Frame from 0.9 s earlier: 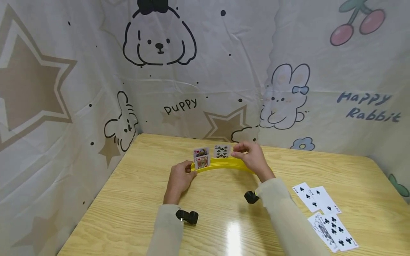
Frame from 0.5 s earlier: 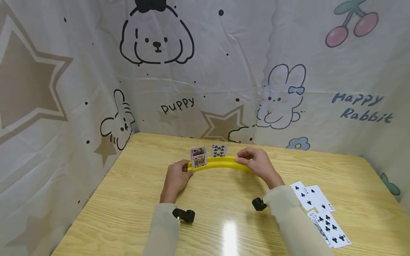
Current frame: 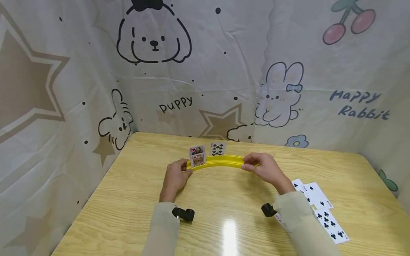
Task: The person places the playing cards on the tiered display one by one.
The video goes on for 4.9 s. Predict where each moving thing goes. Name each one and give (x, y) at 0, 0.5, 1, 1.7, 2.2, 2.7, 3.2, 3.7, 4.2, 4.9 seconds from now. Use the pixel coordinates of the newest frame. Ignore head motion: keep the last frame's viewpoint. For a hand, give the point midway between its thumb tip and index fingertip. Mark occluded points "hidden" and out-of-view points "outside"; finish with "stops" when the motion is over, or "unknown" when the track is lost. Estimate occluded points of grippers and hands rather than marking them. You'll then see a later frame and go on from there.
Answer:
three of diamonds playing card: hidden (292, 226) (292, 226) (292, 226) (292, 226) (292, 226) (293, 225) (293, 225) (294, 224) (288, 214)
right hand: (241, 163) (253, 169) (262, 178) (277, 198) (283, 205) (282, 208) (282, 210) (283, 209) (285, 208) (283, 199)

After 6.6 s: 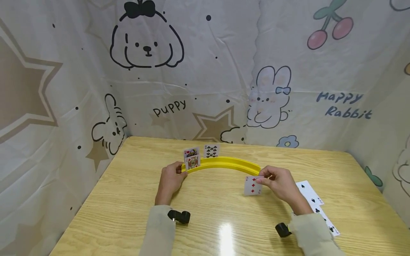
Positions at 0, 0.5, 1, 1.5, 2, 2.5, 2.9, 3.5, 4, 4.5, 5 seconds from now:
three of diamonds playing card: (253, 186) (246, 181) (238, 177) (232, 172) (225, 168) (223, 164) (220, 161) (215, 158) stops
right hand: (256, 178) (249, 174) (242, 170) (235, 166) (229, 162) (226, 158) (223, 155) (218, 152) stops

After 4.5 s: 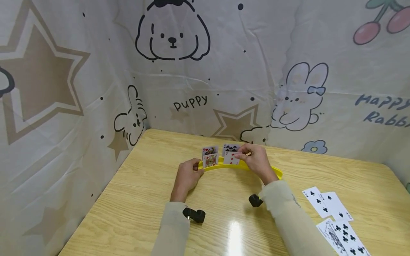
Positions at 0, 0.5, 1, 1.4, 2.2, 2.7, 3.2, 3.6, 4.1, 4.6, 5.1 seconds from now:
right hand: (235, 154) (235, 154) (242, 158) (251, 162) (266, 170) (279, 173) (294, 176) (304, 180) (317, 184) (329, 189) (329, 190)

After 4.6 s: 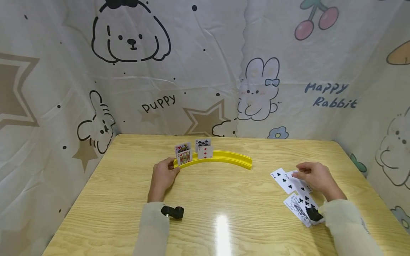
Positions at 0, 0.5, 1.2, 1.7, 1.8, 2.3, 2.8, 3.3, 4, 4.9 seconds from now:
two of spades playing card: (299, 183) (299, 183) (298, 183) (298, 184) (298, 184) (296, 180) (291, 172) (283, 163) (269, 156) (252, 149)
right hand: (291, 170) (291, 170) (291, 173) (290, 174) (290, 174) (292, 168) (290, 161) (285, 153) (272, 148) (256, 142)

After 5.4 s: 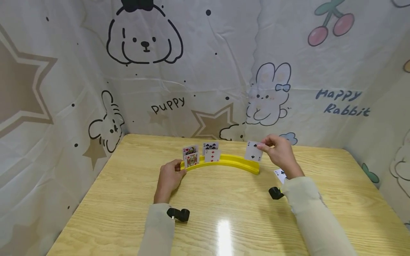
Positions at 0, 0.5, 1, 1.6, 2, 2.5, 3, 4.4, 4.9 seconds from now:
two of spades playing card: (254, 151) (247, 149) (241, 148) (235, 147) stops
right hand: (258, 145) (250, 143) (244, 142) (238, 141) (238, 142) (238, 144) (237, 146) (270, 157) (278, 160)

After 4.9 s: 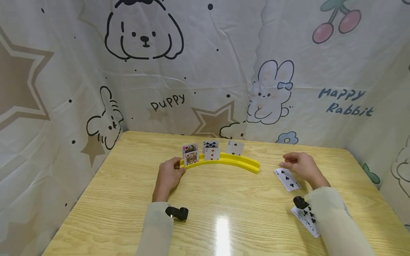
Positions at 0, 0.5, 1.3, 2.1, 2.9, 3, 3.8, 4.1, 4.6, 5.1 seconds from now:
three of clubs playing card: (287, 179) (287, 179) (288, 178) (288, 179) (290, 180) (290, 180) (291, 174) (289, 171) (283, 166) (274, 162)
right hand: (279, 160) (282, 163) (282, 167) (282, 169) (287, 168) (288, 168) (289, 162) (288, 160) (283, 157) (276, 153)

